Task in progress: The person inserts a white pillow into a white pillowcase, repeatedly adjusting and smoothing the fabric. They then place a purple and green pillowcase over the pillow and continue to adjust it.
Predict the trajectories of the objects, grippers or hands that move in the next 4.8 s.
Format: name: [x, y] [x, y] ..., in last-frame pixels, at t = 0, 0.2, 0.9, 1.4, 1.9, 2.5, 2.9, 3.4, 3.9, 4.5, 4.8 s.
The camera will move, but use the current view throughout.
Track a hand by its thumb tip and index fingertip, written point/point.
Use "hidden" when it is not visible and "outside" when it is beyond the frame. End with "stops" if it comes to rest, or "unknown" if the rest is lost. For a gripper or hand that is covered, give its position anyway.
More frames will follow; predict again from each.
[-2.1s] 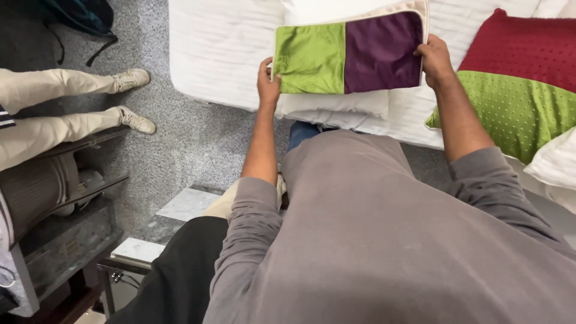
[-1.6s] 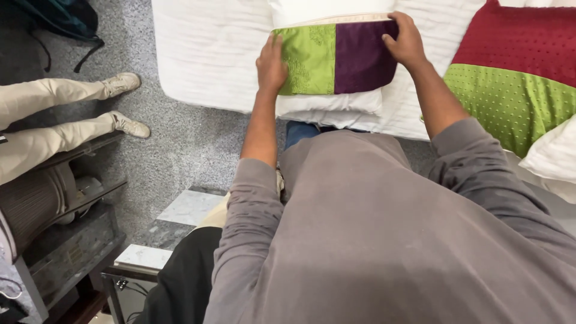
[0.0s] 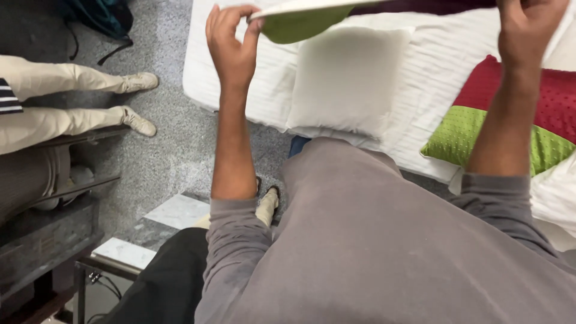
green and purple cushion cover with cream back: [351, 13] [373, 33] [342, 61] [340, 59] [328, 65] [320, 98] [311, 96] [329, 69] [281, 46] [260, 65] [279, 72]
left hand: [261, 17]/[254, 12] [249, 42]/[244, 39] [290, 96]/[276, 82] [290, 88]/[284, 91] [247, 69]/[242, 67] [330, 152]/[320, 121] [314, 135]/[325, 117] [329, 142]/[324, 123] [237, 63]/[253, 55] [229, 66]/[237, 47] [235, 76]/[232, 59]
right hand: outside/[510, 10] [510, 10]/[510, 15] [387, 84]/[401, 72] [383, 85]/[383, 81] unknown

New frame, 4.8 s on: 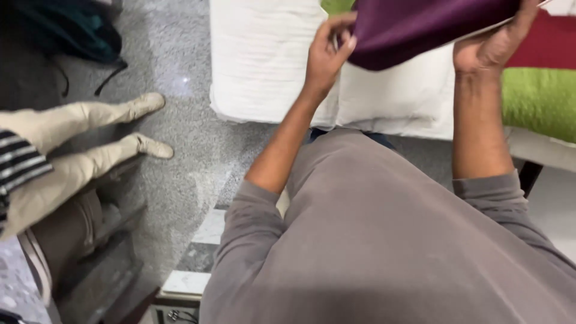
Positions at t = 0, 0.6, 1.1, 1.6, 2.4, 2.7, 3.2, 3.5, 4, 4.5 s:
green and purple cushion cover with cream back: [414, 22] [448, 3] outside [438, 22] [417, 41] [409, 60] [422, 58] [414, 60] [445, 43] [434, 58]
left hand: [355, 42]/[352, 21] [349, 84]/[345, 71] [433, 20]/[444, 13] [428, 78]/[409, 66] [404, 102]/[406, 92] [387, 136]/[388, 129] [398, 130]/[399, 122] [382, 109]/[381, 101] [418, 129]/[422, 120] [402, 130]/[405, 125]

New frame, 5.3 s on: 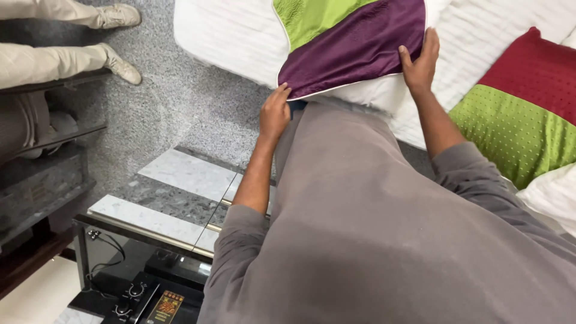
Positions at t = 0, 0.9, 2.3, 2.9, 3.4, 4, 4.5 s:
green and purple cushion cover with cream back: [351, 31] [315, 26] [307, 24] [318, 30] [331, 25] [332, 21] [334, 28]
white pillow insert: [378, 88] [378, 88] [378, 88] [378, 88] [378, 88] [378, 88] [398, 36]
left hand: [283, 101]/[289, 90] [298, 54]/[299, 33] [273, 32]/[257, 10] [294, 87]/[293, 84] [328, 51]/[323, 30] [295, 63]/[287, 45] [287, 60]/[291, 35]
right hand: [393, 49]/[425, 24] [320, 86]/[301, 75] outside [310, 89]/[319, 84] [338, 62]/[343, 24] [377, 35]/[373, 25] [399, 23]/[422, 16]

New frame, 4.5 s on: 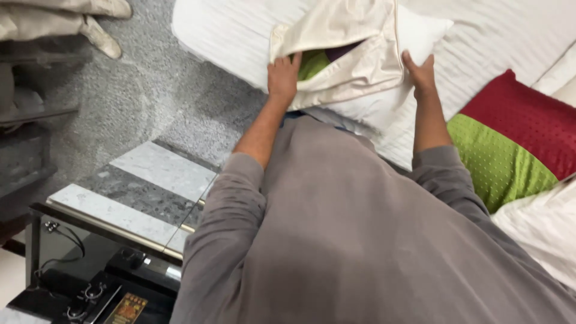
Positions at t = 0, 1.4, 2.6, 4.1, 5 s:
green and purple cushion cover with cream back: [340, 50] [316, 61] [272, 38] [314, 50] [332, 42]
white pillow insert: [400, 67] [386, 118] [195, 75] [265, 75] [313, 90]
left hand: [290, 74]/[297, 49] [304, 48]/[304, 42] [284, 49]/[284, 42] [282, 72]/[291, 67] [285, 73]/[272, 56]
right hand: [403, 54]/[424, 51] [448, 135]/[472, 111] [282, 85]/[290, 70] [332, 87]/[342, 77] [332, 90]/[340, 66]

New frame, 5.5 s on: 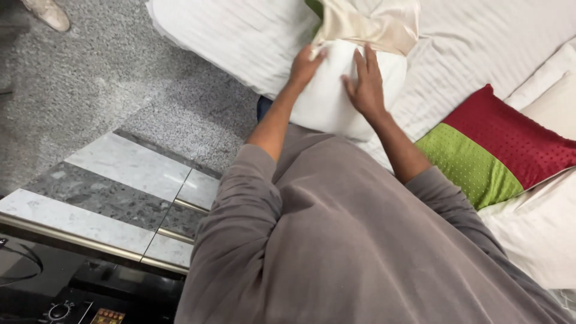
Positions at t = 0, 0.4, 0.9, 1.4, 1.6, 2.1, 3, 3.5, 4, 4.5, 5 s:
green and purple cushion cover with cream back: [364, 22] [357, 24] [339, 44] [338, 53] [343, 53] [355, 57] [354, 56] [354, 57] [327, 42] [274, 2] outside
white pillow insert: [342, 88] [347, 102] [335, 116] [342, 110] [342, 107] [345, 119] [346, 116] [345, 117] [339, 84] [287, 64] [280, 68]
left hand: [325, 50]/[319, 47] [362, 69]/[362, 57] [360, 90]/[363, 78] [322, 113]/[315, 83] [325, 95]/[305, 56] [328, 101]/[325, 64] [323, 102]/[324, 65] [318, 101]/[323, 70] [296, 71]/[298, 60] [235, 59]/[229, 50] [236, 55]/[227, 29]
right hand: [346, 78]/[361, 48] [357, 69]/[385, 38] [367, 23]/[388, 7] [388, 15]/[390, 10] [393, 18]/[393, 17] [404, 25]/[405, 17] [404, 15]/[405, 12] [406, 15]/[407, 11] [395, 41]/[395, 34] [328, 79]/[341, 79] [326, 69]/[329, 74]

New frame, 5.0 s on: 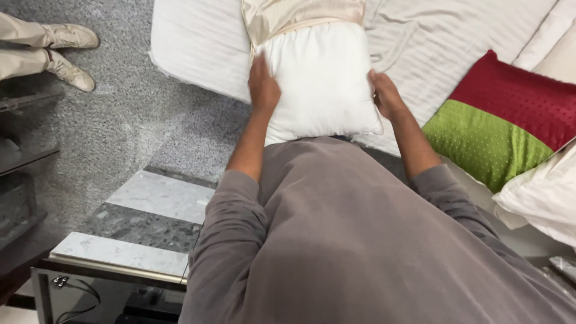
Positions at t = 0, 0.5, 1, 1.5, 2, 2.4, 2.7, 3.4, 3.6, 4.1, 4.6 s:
green and purple cushion cover with cream back: [301, 11] [310, 20] [368, 13] [373, 15] [365, 24] [370, 17] [387, 15] [357, 17] [357, 17] [310, 14] [333, 23]
white pillow insert: [317, 79] [318, 85] [371, 62] [367, 60] [363, 83] [372, 77] [380, 81] [340, 75] [349, 69] [346, 71] [352, 72]
left hand: [272, 76]/[261, 53] [283, 42]/[282, 33] [339, 36]/[349, 12] [354, 18]/[355, 2] [358, 60]/[361, 45] [349, 58]/[371, 36] [373, 71]/[403, 46] [284, 61]/[272, 34] [301, 48]/[286, 16] [300, 25]/[307, 27] [308, 43]/[313, 51]
right hand: [365, 71]/[366, 75] [339, 77]/[350, 60] [364, 79]/[389, 43] [349, 66]/[387, 26] [360, 63]/[368, 55] [369, 45]/[372, 31] [405, 56]/[406, 35] [366, 81]/[373, 60] [316, 102]/[318, 71] [307, 74]/[322, 35] [336, 57]/[336, 31]

